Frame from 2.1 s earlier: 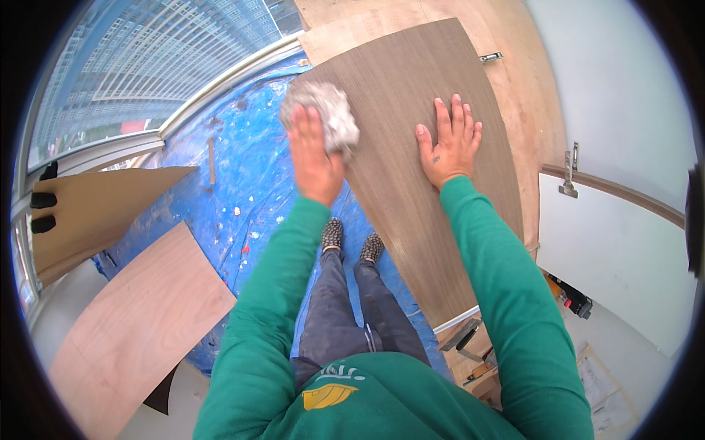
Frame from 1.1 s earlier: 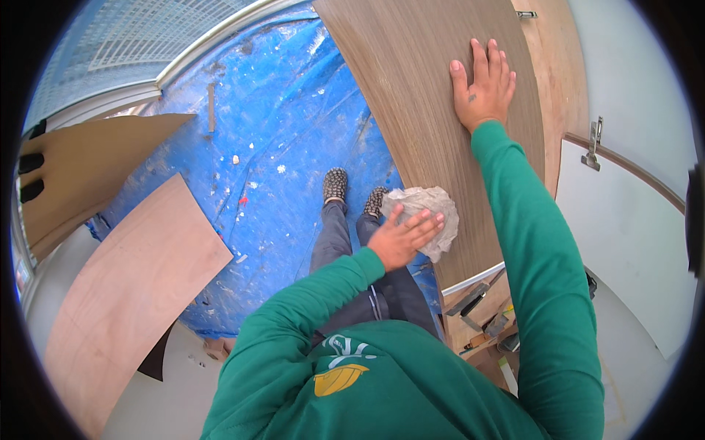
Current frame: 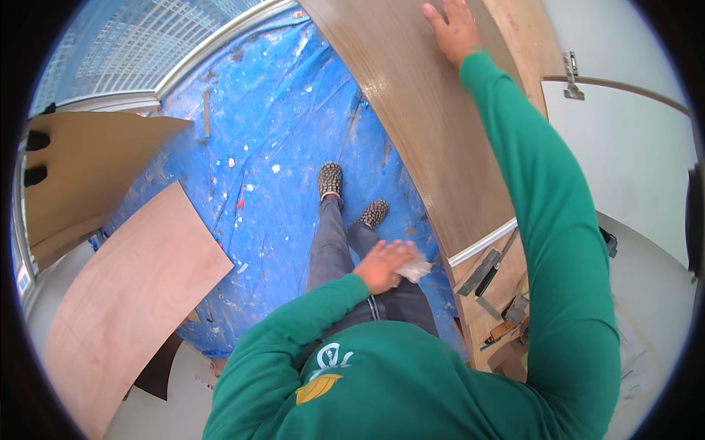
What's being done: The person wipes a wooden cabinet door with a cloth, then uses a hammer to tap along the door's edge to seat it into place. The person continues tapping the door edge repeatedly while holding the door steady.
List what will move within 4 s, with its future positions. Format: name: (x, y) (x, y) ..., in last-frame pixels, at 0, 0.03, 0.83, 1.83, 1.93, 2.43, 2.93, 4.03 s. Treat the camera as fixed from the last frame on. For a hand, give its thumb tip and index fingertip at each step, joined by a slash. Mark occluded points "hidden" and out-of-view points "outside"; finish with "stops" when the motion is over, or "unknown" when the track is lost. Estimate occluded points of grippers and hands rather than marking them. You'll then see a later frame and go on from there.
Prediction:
crumpled beige cloth: (409, 264) (399, 257) (449, 251) (516, 258) stops
metal file with black handle: (496, 265) (496, 265) (496, 265) (496, 265) (499, 266) (513, 270) (551, 301) (416, 304)
left hand: (395, 273)/(415, 250) (386, 267)/(401, 241) (489, 301)/(492, 273) outside outside (264, 271)/(259, 258) (278, 230)/(268, 219) (457, 111)/(477, 96)
right hand: (421, 10)/outside (426, 12)/outside (482, 306)/(478, 282) (472, 266)/(481, 260) (472, 263)/(481, 256) (499, 270)/(497, 270) (523, 289)/(517, 286) (389, 300)/(378, 300)

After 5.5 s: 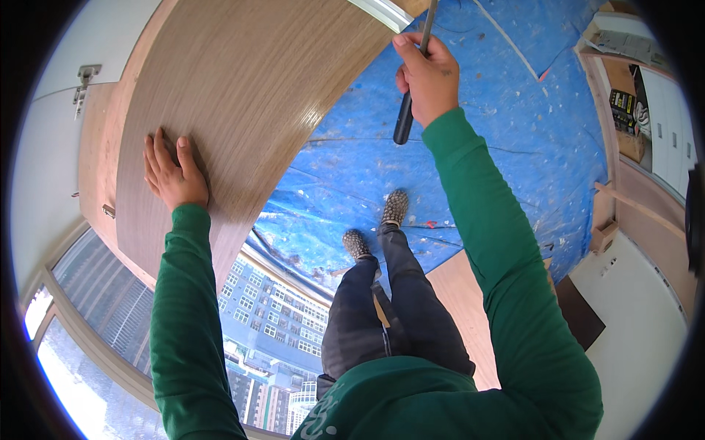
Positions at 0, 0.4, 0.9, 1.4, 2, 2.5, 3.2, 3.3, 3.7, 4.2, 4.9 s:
metal file with black handle: (419, 64) (417, 63) (406, 84) (407, 82) (406, 46) (409, 54) (397, 106) (396, 76) (405, 80) (391, 147) (373, 110)
right hand: (398, 41)/(401, 49) (402, 31)/(404, 49) (403, 86)/(397, 103) (407, 75)/(405, 103) (407, 49)/(402, 77) (405, 53)/(405, 85) (392, 92)/(399, 123) (392, 72)/(397, 104) (392, 64)/(397, 100) (388, 159)/(385, 176) (368, 106)/(373, 141)

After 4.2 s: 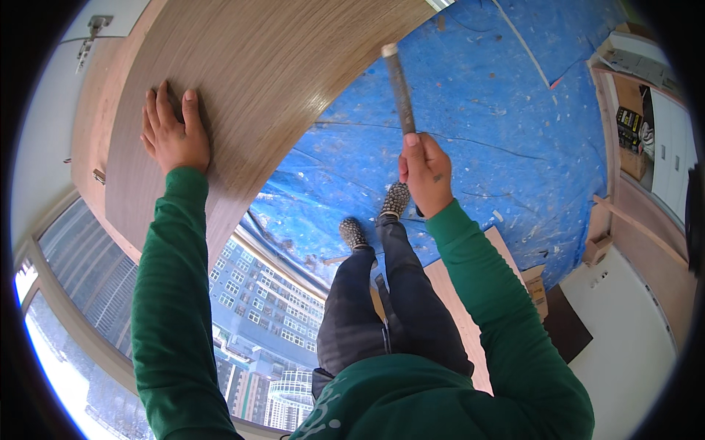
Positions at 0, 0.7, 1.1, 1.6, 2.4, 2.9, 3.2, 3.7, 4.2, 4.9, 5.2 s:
metal file with black handle: (409, 130) (397, 89) (411, 96) (474, 114) (459, 148) (427, 190) (464, 149) (488, 149) (456, 152) (479, 158) (465, 120)
right hand: (409, 140)/(402, 158) (396, 80)/(395, 119) (409, 94)/(404, 125) (453, 85)/(444, 115) (496, 116)/(440, 109) (437, 183)/(407, 169) (472, 143)/(442, 127) (492, 138)/(469, 119) (469, 138)/(447, 117) (476, 148)/(460, 132) (433, 101)/(423, 96)

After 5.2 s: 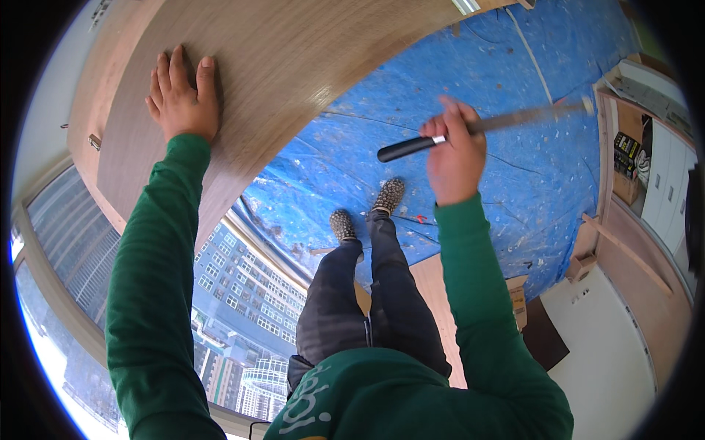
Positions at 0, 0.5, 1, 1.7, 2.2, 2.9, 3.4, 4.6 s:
metal file with black handle: (478, 126) (437, 70) (438, 75) (410, 69) (421, 62) (427, 59) (440, 43) (383, 122)
right hand: (449, 105)/(440, 98) (400, 53)/(399, 60) (422, 56)/(412, 75) (412, 71)/(402, 101) (413, 66)/(406, 99) (421, 54)/(418, 90) (435, 36)/(430, 72) (381, 98)/(388, 130)

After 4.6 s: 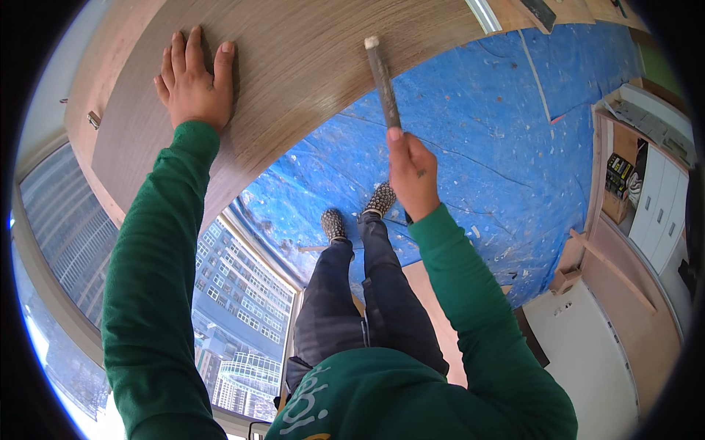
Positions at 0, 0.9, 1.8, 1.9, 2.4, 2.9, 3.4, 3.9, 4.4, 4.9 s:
metal file with black handle: (394, 128) (406, 144) (373, 100) (380, 89) (380, 88) (389, 94) (402, 95) (307, 188) (322, 157) (329, 166)
right hand: (396, 104)/(397, 135) (403, 151)/(394, 163) (366, 109)/(357, 129) (369, 107)/(359, 127) (365, 108)/(359, 132) (381, 104)/(367, 130) (394, 98)/(383, 117) (302, 200)/(302, 213) (317, 162)/(314, 182) (333, 157)/(329, 182)

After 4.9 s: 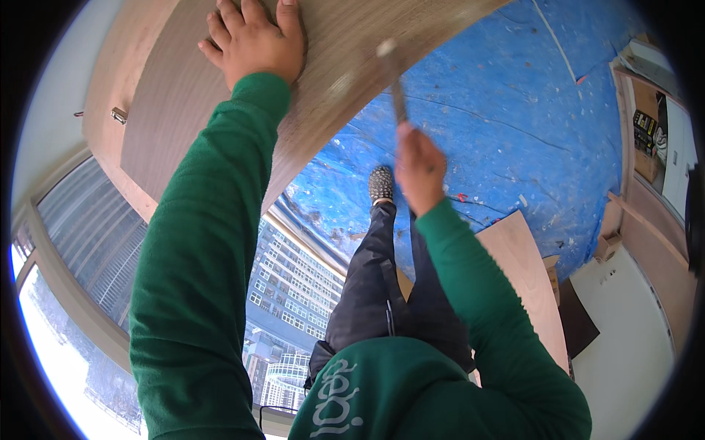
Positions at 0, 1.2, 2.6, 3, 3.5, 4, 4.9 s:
metal file with black handle: (403, 124) (430, 79) (461, 68) (443, 75) (397, 137) (390, 134) (378, 139)
right hand: (407, 113)/(403, 142) (420, 81)/(411, 114) (467, 52)/(449, 83) (402, 60)/(428, 83) (395, 143)/(394, 165) (393, 112)/(390, 147) (382, 133)/(378, 162)

